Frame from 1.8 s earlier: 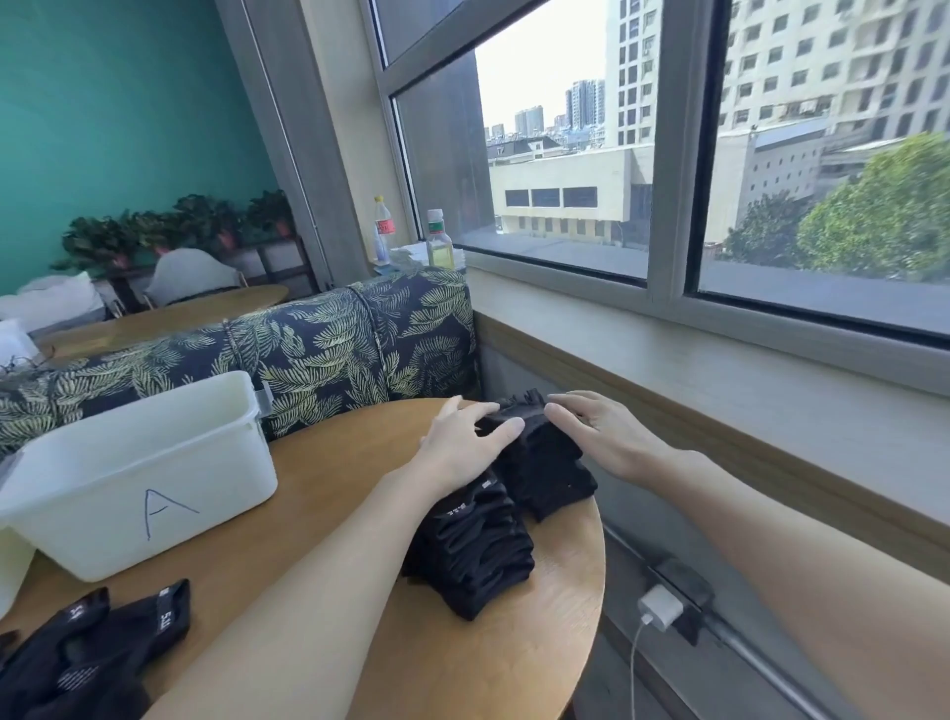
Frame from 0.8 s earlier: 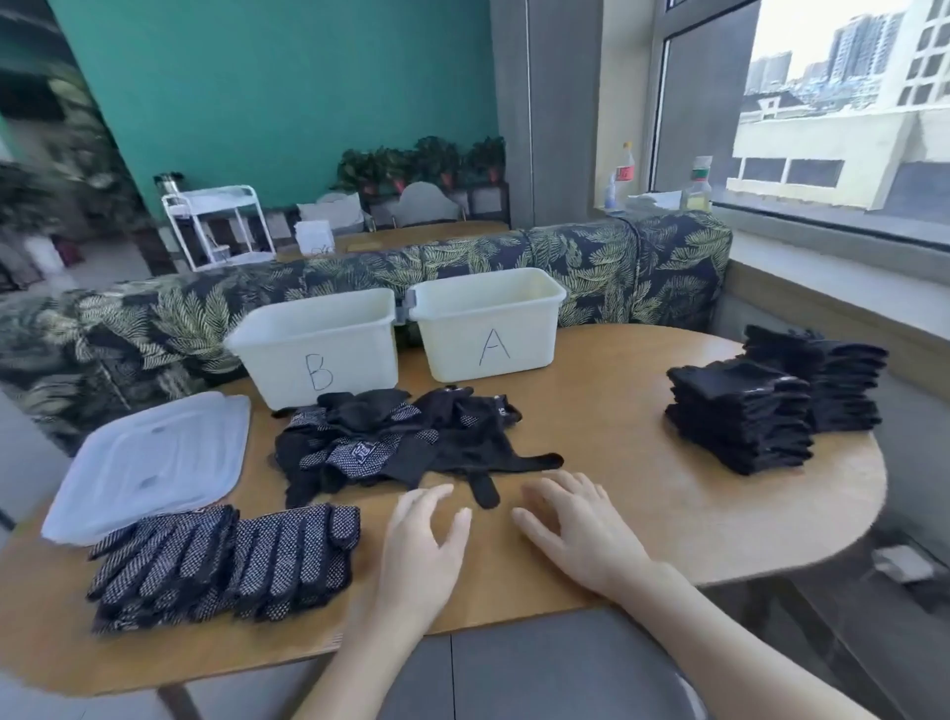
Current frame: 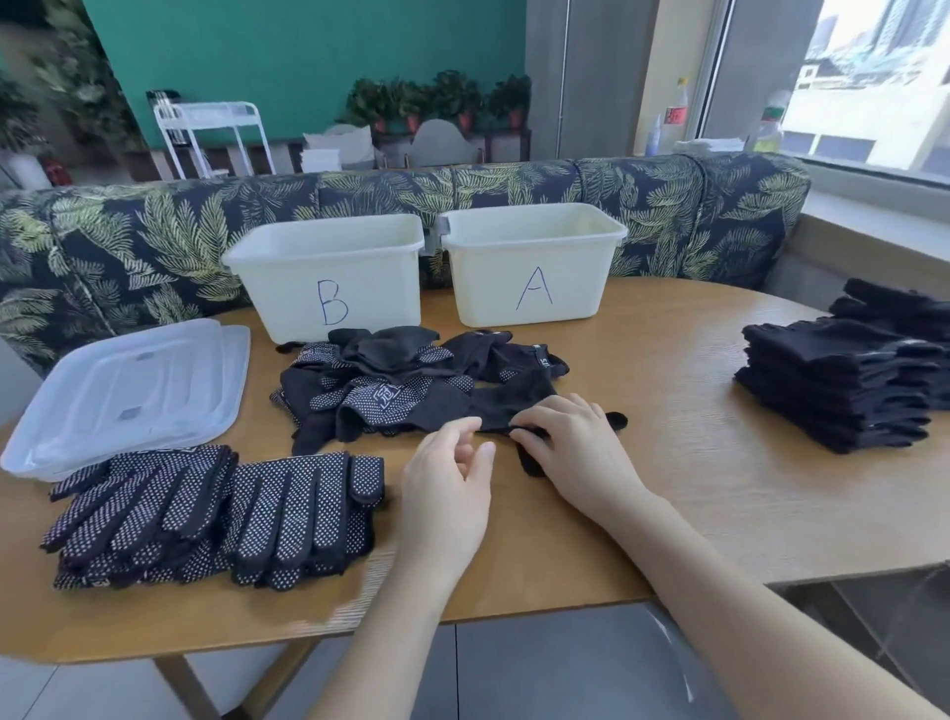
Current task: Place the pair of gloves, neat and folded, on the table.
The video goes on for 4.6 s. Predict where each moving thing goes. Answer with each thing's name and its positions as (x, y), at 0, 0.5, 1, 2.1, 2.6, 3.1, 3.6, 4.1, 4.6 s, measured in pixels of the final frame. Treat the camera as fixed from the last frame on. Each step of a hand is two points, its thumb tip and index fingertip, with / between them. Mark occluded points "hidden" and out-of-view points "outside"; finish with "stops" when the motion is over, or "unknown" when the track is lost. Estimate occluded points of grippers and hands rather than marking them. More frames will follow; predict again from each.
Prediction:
black dotted work glove: (512, 404) (539, 436) (553, 448) (559, 451) (548, 473) (552, 486) (568, 494) (565, 489) (568, 499)
left hand: (486, 440)/(480, 417) (509, 455)/(509, 432) (529, 468)/(533, 454) (549, 448)/(554, 429) (532, 463)/(533, 428) (543, 474)/(540, 430) (565, 449)/(552, 417) (554, 410)/(545, 378) (537, 438)/(530, 390)
right hand: (516, 427)/(511, 424) (568, 464)/(558, 457) (611, 447)/(599, 426) (575, 484)/(577, 427) (578, 502)/(570, 443) (572, 464)/(570, 430) (583, 496)/(578, 438) (589, 513)/(584, 449) (593, 497)/(596, 444)

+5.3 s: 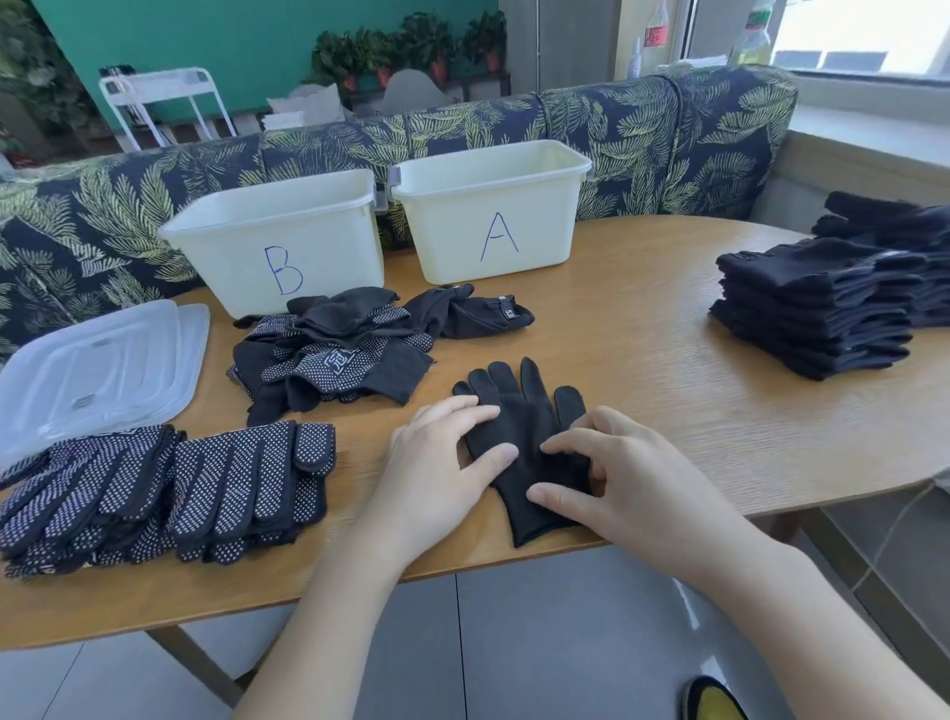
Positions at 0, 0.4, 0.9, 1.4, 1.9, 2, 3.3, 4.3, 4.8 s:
black dotted work glove: (527, 445) (523, 444) (510, 446) (510, 444) (534, 374) stops
black dotted work glove with white logo: (347, 367) (347, 367) (347, 367) (348, 362) (359, 362) (373, 362) (449, 429) (506, 422) (534, 433)
left hand: (512, 444)/(501, 404) (493, 431)/(491, 400) (449, 401)/(411, 365) (436, 381)/(396, 353) (438, 377)/(419, 337) (442, 381)/(425, 342) (441, 404)/(424, 363) (489, 415)/(444, 320) (508, 427)/(480, 334)
right hand: (530, 491)/(535, 444) (534, 476)/(531, 454) (511, 444)/(517, 446) (516, 442)/(517, 444) (512, 423)/(507, 399) (499, 418)/(495, 384) (472, 455)/(467, 391) (525, 458)/(531, 359) (549, 466)/(554, 365)

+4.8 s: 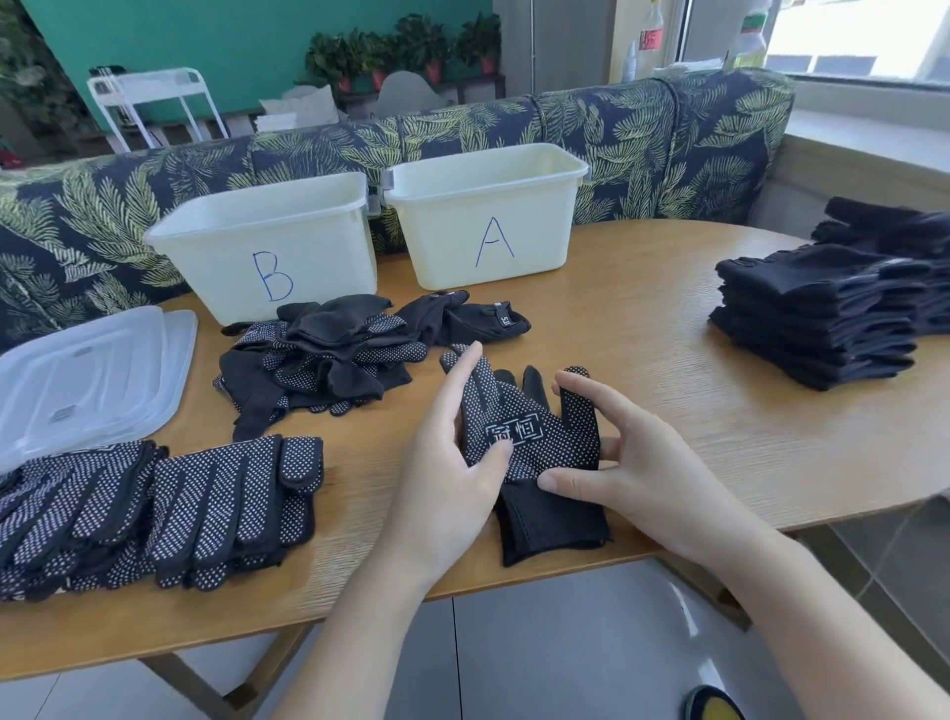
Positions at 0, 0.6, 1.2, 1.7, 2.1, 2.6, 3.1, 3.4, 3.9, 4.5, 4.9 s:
left hand: (504, 441)/(475, 344) (507, 449)/(471, 352) (470, 406)/(456, 374) (455, 416)/(462, 388) (474, 418)/(463, 388) (476, 417)/(466, 383) (530, 466)/(500, 412) stops
right hand: (547, 483)/(552, 376) (528, 468)/(540, 391) (542, 443)/(548, 391) (541, 447)/(545, 396) (546, 449)/(557, 389) (560, 431)/(553, 407) (528, 413)/(525, 410) (525, 420)/(547, 396) (533, 404)/(547, 377) (531, 393)/(537, 376) (525, 400)/(525, 393)

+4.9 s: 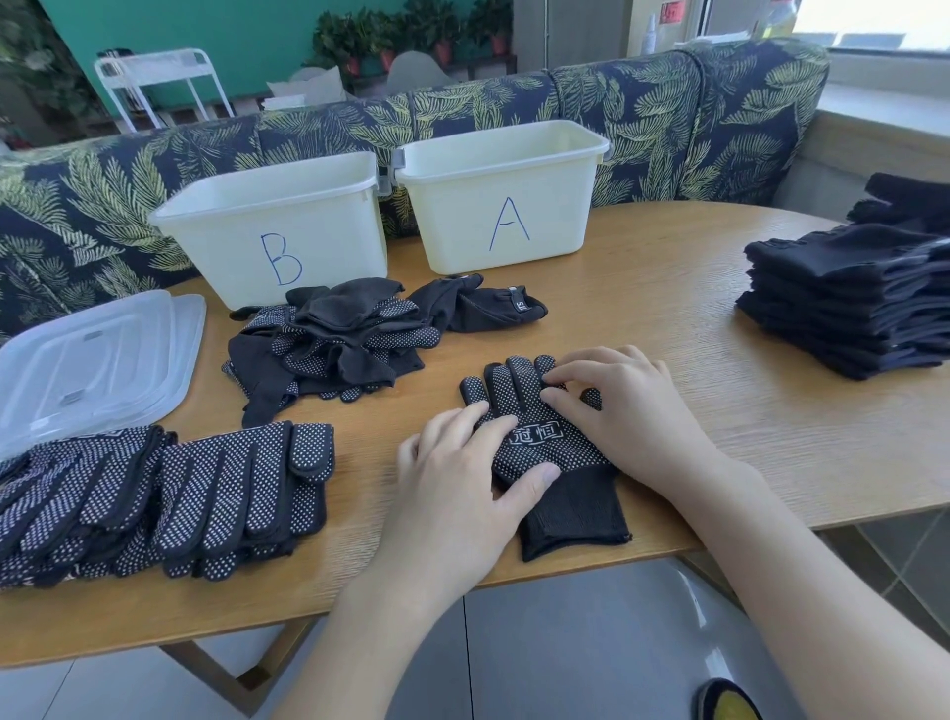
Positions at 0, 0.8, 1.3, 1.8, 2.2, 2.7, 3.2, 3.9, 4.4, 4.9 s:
black dotted work glove with white logo: (549, 448) (545, 453) (547, 452) (547, 452) (549, 450) (548, 453) (549, 460) (555, 479) (565, 454) (550, 426)
left hand: (553, 456)/(517, 400) (492, 389)/(496, 358) (512, 382)/(515, 362) (517, 385)/(505, 363) (512, 397)/(515, 388) (508, 414)/(513, 390) (567, 600)/(546, 508) (560, 571)/(537, 517) (536, 451)/(530, 437) (510, 409)/(491, 372)
right hand: (544, 388)/(543, 380) (522, 441)/(523, 383) (521, 448)/(521, 388) (521, 449)/(520, 389) (523, 449)/(520, 386) (542, 458)/(539, 419) (586, 583)/(578, 517) (608, 534)/(599, 527) (581, 444)/(611, 463) (546, 385)/(583, 395)

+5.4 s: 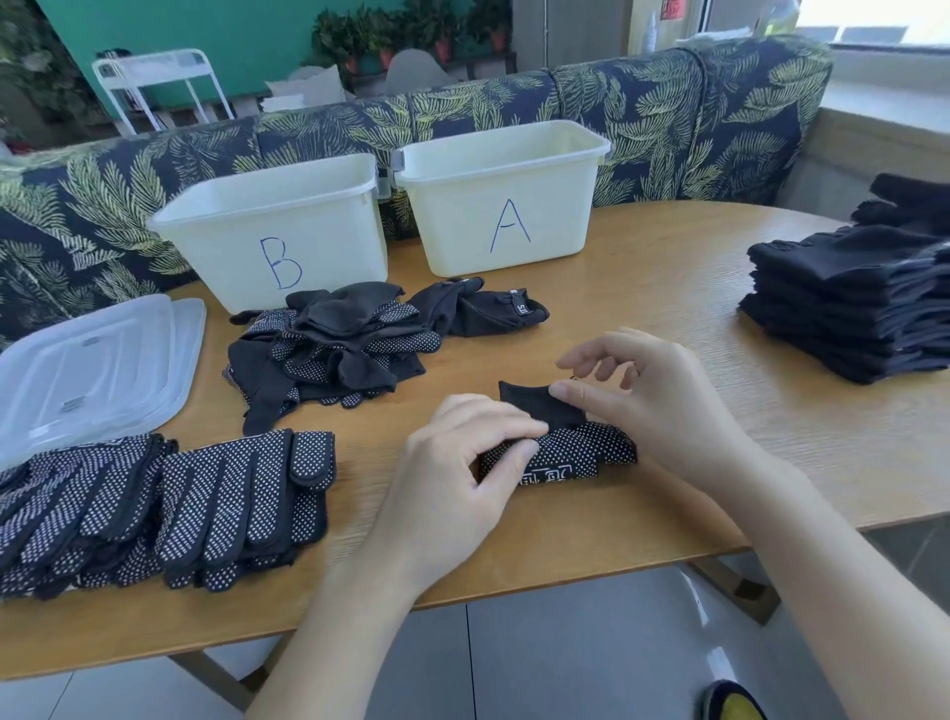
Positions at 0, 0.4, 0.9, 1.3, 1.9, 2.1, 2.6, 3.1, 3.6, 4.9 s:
black dotted work glove with white logo: (557, 438) (545, 447) (542, 452) (536, 484) (420, 506) (339, 502) (206, 465) (221, 472) (234, 472) (228, 484)
left hand: (525, 443)/(537, 427) (537, 490)/(540, 456) (535, 498)/(531, 450) (518, 459)/(520, 442) (371, 519)/(309, 419) (288, 509)/(228, 476) (146, 487)/(126, 448) (175, 494)/(153, 466) (189, 490)/(186, 466) (452, 398)/(446, 383)
right hand: (554, 389)/(563, 374) (563, 498)/(549, 463) (563, 469)/(555, 466) (560, 488)/(552, 446) (437, 459)/(426, 436) (371, 457)/(380, 371) (212, 484)/(206, 419) (228, 493)/(232, 439) (231, 500)/(244, 461) (506, 355)/(524, 314)

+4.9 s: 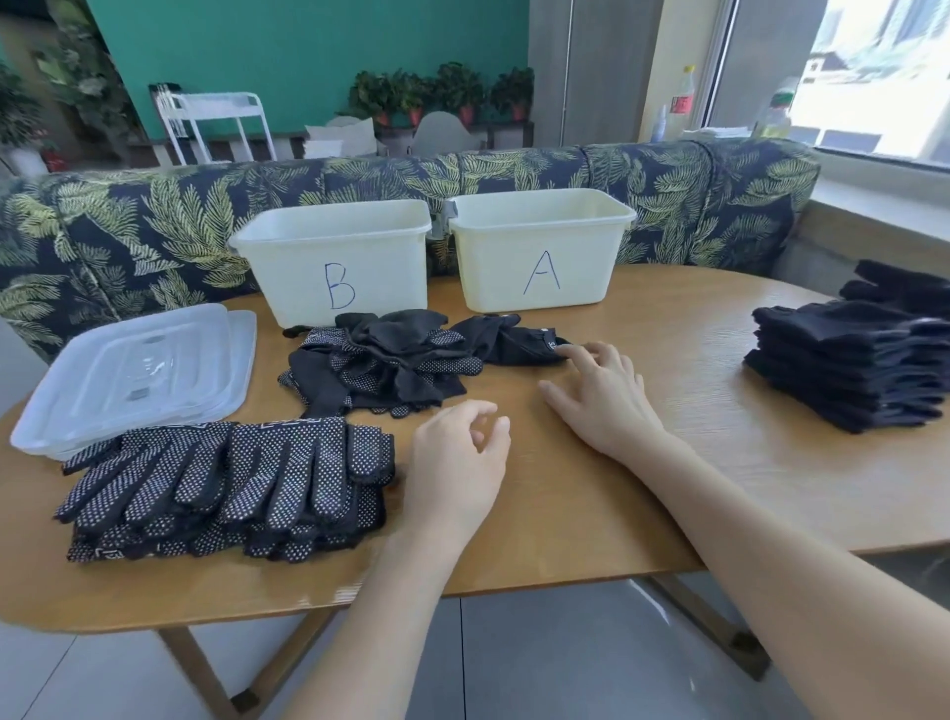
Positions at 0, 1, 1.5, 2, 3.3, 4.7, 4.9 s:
black fingerless glove: (525, 344) (527, 362) (571, 416) (555, 425) (591, 449) (584, 452) (583, 452)
black fingerless glove: (481, 331) (481, 331) (481, 331) (481, 331) (481, 331) (518, 341) (515, 338)
left hand: (501, 413)/(493, 401) (520, 421)/(502, 398) (557, 434)/(548, 387) (524, 412)/(528, 383) (574, 426)/(561, 389) (548, 352)/(544, 363) (543, 347)/(533, 343)
right hand: (543, 383)/(558, 349) (550, 408)/(548, 373) (592, 473)/(581, 460) (551, 479)/(558, 438) (614, 421)/(634, 401) (615, 434)/(601, 416) (613, 432)/(605, 414)

